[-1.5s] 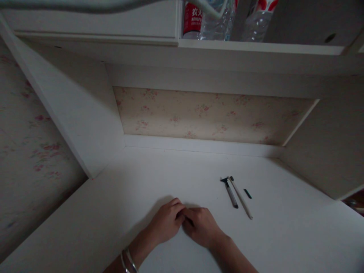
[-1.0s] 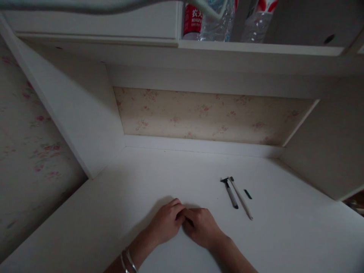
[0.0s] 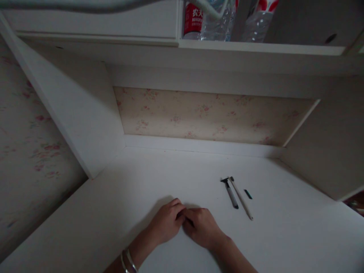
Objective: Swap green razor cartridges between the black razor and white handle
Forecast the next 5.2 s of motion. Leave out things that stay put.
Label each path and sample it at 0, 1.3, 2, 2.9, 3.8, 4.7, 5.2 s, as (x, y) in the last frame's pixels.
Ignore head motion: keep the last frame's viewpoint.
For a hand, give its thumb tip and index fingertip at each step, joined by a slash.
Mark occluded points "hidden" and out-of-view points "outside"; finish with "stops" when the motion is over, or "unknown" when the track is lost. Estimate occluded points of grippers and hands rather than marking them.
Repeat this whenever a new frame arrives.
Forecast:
razor with black head and grey grip: (230, 193) (230, 193) (230, 193) (230, 193) (228, 188) (182, 183) (170, 188)
left hand: (182, 215)/(187, 219) (182, 215)/(186, 219) (182, 214)/(187, 219) (182, 215)/(187, 219) (185, 212)/(188, 201) (182, 198)/(177, 205) (169, 201)/(168, 209)
right hand: (188, 222)/(182, 222) (188, 222)/(182, 222) (188, 221)/(182, 222) (188, 221)/(181, 221) (222, 190)/(223, 185) (180, 187)/(181, 182) (182, 173)/(180, 169)

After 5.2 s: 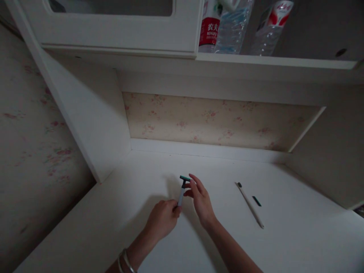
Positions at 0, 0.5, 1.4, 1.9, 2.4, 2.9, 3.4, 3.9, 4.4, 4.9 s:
razor with black head and grey grip: (181, 195) (178, 198) (142, 181) (140, 181) (139, 179) stops
long white handle with dark brush-like head: (250, 205) (250, 205) (242, 198) (159, 181) (145, 181) (145, 184) stops
small green razor cartridge: (257, 201) (257, 201) (257, 201) (257, 201) (257, 201) (257, 201) (256, 199) (191, 185) (153, 177) (154, 179)
left hand: (180, 208)/(179, 216) (175, 211)/(174, 219) (141, 188)/(138, 191) (140, 187)/(137, 191) (140, 187)/(136, 189) (140, 186)/(135, 189) (139, 185)/(136, 186) (139, 185)/(136, 187) (136, 184)/(134, 187) (142, 186)/(140, 191)
right hand: (193, 180)/(189, 175) (186, 183)/(180, 181) (244, 201)/(239, 193) (159, 186)/(160, 184) (150, 182)/(153, 179) (233, 182)/(228, 178) (262, 205)/(251, 194) (193, 191)/(188, 179) (152, 183)/(149, 174) (176, 194)/(174, 194)

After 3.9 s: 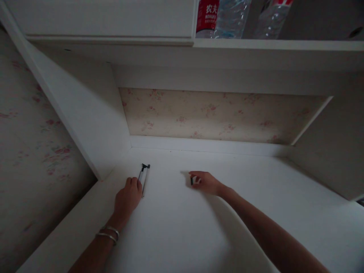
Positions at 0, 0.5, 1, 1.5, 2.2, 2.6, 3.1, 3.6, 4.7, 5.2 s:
small green razor cartridge: (192, 180) (153, 174) stops
left hand: (140, 182)/(136, 184) (137, 181)/(135, 184) (142, 182)/(141, 188) (201, 200)/(197, 212) (198, 204)/(193, 216) stops
right hand: (194, 186)/(188, 174) (152, 179)/(150, 171) (177, 189)/(175, 190) (193, 220)/(190, 224) (193, 225)/(190, 230) (193, 225)/(190, 230) (193, 225)/(191, 230) (193, 226)/(189, 230) stops

